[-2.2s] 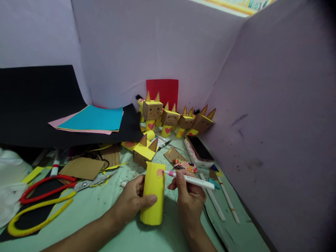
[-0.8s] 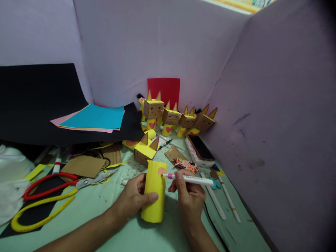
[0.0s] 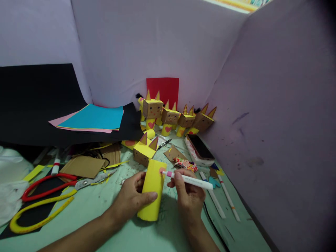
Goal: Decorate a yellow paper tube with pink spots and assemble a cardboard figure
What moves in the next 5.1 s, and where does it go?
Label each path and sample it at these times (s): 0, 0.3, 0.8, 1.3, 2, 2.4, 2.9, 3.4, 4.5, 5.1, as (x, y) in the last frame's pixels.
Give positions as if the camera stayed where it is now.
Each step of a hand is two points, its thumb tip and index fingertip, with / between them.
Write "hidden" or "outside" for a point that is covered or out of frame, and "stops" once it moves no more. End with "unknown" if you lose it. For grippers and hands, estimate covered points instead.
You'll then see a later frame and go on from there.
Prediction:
white marker with pink tip: (188, 179) (190, 181) (188, 184) (191, 184) (192, 185) (190, 185) (192, 184) (191, 183) (188, 184) (189, 186)
right hand: (176, 173)/(173, 176) (179, 173)/(175, 175) (176, 177)/(172, 181) (180, 175)/(176, 181) (179, 177)/(175, 184) (179, 176)/(174, 182) (178, 176)/(173, 182) stops

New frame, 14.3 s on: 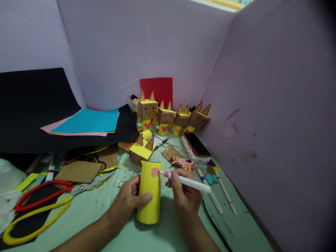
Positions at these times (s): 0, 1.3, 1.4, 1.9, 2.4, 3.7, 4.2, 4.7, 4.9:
yellow paper tube: (150, 193) (150, 193) (150, 193) (150, 193) (150, 193) (147, 189) (146, 192) (144, 187) (144, 189)
white marker with pink tip: (186, 181) (185, 181) (184, 182) (184, 182) (182, 183) (192, 184) (169, 195) (192, 194) (192, 193)
left hand: (154, 195)/(155, 176) (154, 196)/(156, 178) (155, 196)/(156, 178) (155, 196)/(156, 178) (155, 197)/(157, 179) (150, 190)/(149, 173) (147, 207)/(155, 175) (154, 206)/(149, 181) (153, 208)/(149, 183)
right hand: (173, 173)/(168, 180) (173, 173)/(169, 179) (172, 174)/(169, 179) (172, 174)/(168, 179) (169, 177)/(165, 182) (181, 170)/(179, 164) (154, 196)/(160, 177) (182, 185)/(178, 175) (183, 186)/(178, 175)

